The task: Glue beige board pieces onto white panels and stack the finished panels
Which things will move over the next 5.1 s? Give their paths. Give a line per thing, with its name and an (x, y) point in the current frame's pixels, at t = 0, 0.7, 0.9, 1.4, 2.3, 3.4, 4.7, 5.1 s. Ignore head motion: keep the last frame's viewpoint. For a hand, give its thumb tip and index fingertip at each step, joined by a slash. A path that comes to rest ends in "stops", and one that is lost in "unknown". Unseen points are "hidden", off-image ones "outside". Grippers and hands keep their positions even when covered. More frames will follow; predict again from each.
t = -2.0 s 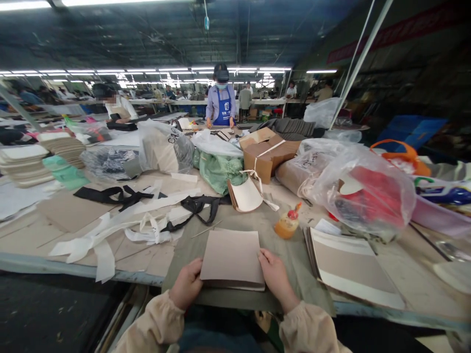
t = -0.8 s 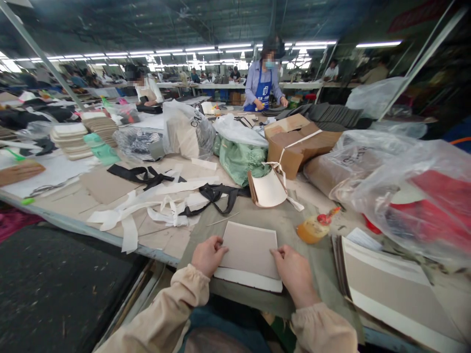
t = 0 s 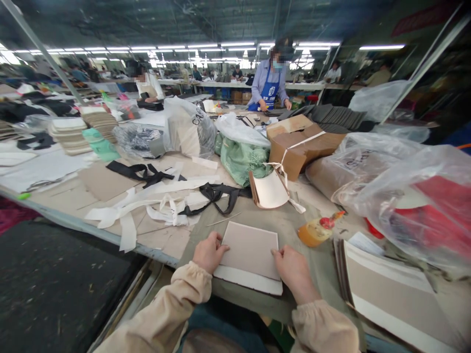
beige board piece: (249, 250) (249, 249) (249, 249) (251, 249) (249, 260) stops
amber glue bottle with red nozzle: (316, 231) (316, 231) (316, 231) (316, 231) (316, 231) (316, 231) (304, 232) (262, 252)
left hand: (225, 246)/(220, 241) (226, 244)/(222, 240) (226, 244)/(222, 240) (229, 243)/(224, 238) (241, 256)/(249, 241) (242, 274)/(242, 252) (243, 305)/(251, 261) (246, 299)/(249, 264)
right hand: (275, 250)/(277, 257) (275, 250)/(278, 257) (275, 249)/(278, 256) (275, 249)/(277, 254) (263, 248)/(258, 245) (253, 265)/(261, 242) (292, 240)/(316, 225) (270, 264)/(266, 242)

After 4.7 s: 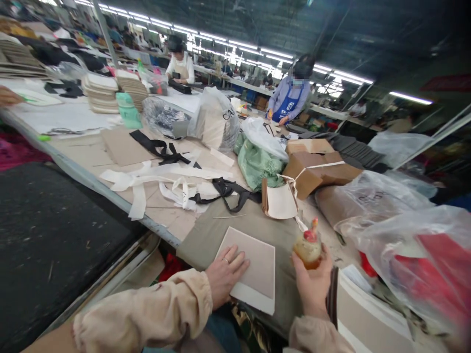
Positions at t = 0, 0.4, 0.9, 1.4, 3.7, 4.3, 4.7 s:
amber glue bottle with red nozzle: (308, 249) (267, 257) (254, 253) (251, 253) (305, 241) stops
white fabric strip: hidden hidden hidden hidden hidden (164, 161) (183, 187)
left hand: (234, 300)/(250, 262) (237, 295)/(247, 264) (236, 292)/(247, 264) (235, 297)/(247, 265) (196, 180)/(195, 179) (158, 161)/(155, 164) (173, 179)/(173, 179)
right hand: (296, 253)/(321, 246) (272, 269)/(273, 248) (260, 263)/(258, 248) (261, 263)/(253, 252) unknown

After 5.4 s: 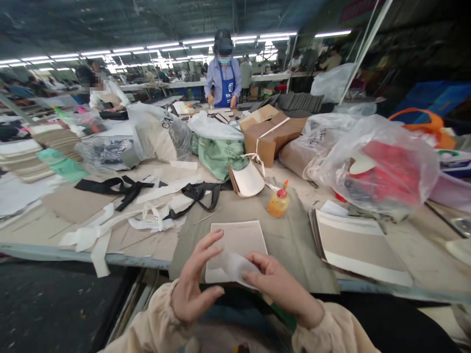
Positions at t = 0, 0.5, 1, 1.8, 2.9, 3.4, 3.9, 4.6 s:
white fabric strip: (237, 267) (236, 241) (237, 229) stops
left hand: (221, 280)/(225, 250) (222, 243)/(219, 247) (217, 229)/(214, 234) (217, 244)/(217, 237) (222, 267)/(226, 262) (221, 267)/(226, 263) (220, 266)/(227, 259) (213, 230)/(209, 225)
right hand: (242, 275)/(240, 274) (255, 237)/(252, 233) (254, 226)/(259, 214) (249, 232)/(251, 217) (219, 255)/(219, 236) (219, 255)/(219, 235) (234, 252)/(240, 229) (255, 228)/(264, 217)

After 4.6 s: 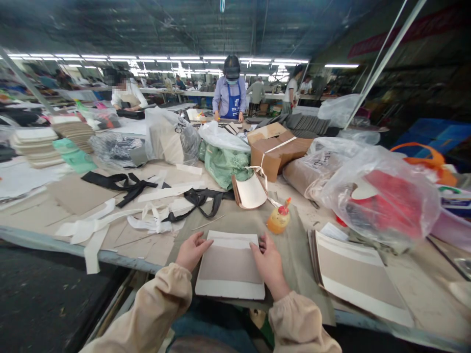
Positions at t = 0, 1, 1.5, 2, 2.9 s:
beige board piece: (230, 261) (276, 288) (351, 272) (350, 251) (350, 251)
white panel: (230, 266) (277, 294) (352, 276) (350, 253) (350, 253)
white fabric strip: (233, 240) (277, 256) (348, 249) (342, 239) (342, 239)
left hand: (211, 239)/(207, 233) (267, 254)/(261, 246) (255, 266)/(253, 259) (202, 245)/(206, 241) (201, 243)/(204, 245)
right hand: (253, 242)/(264, 231) (327, 277)/(324, 257) (397, 270)/(392, 265) (291, 259)/(288, 241) (244, 204)/(246, 206)

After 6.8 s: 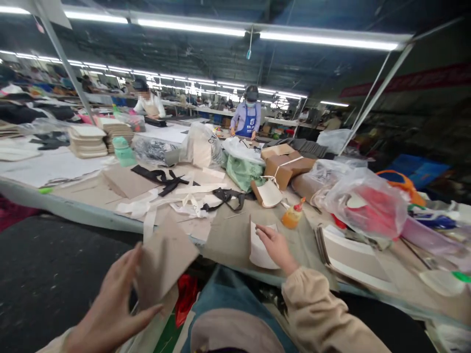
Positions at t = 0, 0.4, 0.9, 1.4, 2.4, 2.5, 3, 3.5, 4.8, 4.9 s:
white panel: (263, 246) (259, 251) (252, 257) stops
beige board piece: (163, 261) (274, 244) (259, 228) (280, 218) (266, 206) (265, 207) (258, 235) stops
left hand: (161, 290)/(146, 246) (249, 269)/(270, 228) (251, 243)/(257, 238) (258, 236)/(263, 224) (265, 218)/(261, 227) (264, 220)/(261, 229) (247, 246)/(250, 241) (240, 229)/(240, 237) (242, 230)/(236, 235) (242, 230)/(236, 235)
right hand: (259, 231)/(254, 226) (298, 245)/(292, 254) (292, 231)/(287, 239) (305, 227)/(300, 236) (290, 223)/(288, 230) (288, 221)/(288, 230) (279, 235)/(279, 240) (281, 239)/(278, 241) stops

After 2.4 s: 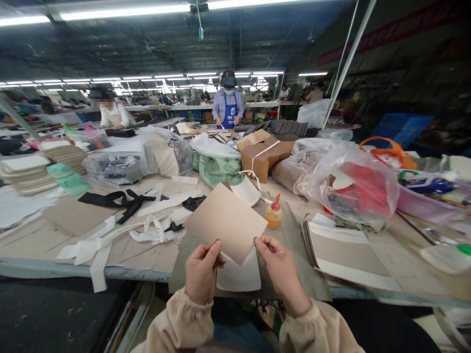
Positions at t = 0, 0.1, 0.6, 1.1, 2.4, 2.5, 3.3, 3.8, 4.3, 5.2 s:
beige board piece: (226, 223) (225, 223) (229, 254) (235, 253) stops
left hand: (221, 243)/(219, 254) (220, 245)/(220, 256) (213, 274)/(218, 266) (209, 249)/(211, 258) (215, 247)/(210, 254) stops
right hand: (257, 240)/(258, 246) (255, 237)/(258, 245) (254, 249)/(256, 253) (261, 248)/(258, 251) (259, 247)/(261, 251) (260, 248)/(260, 251) (261, 248)/(261, 252) (262, 248)/(261, 251) (259, 248)/(261, 252) (253, 252)/(249, 246)

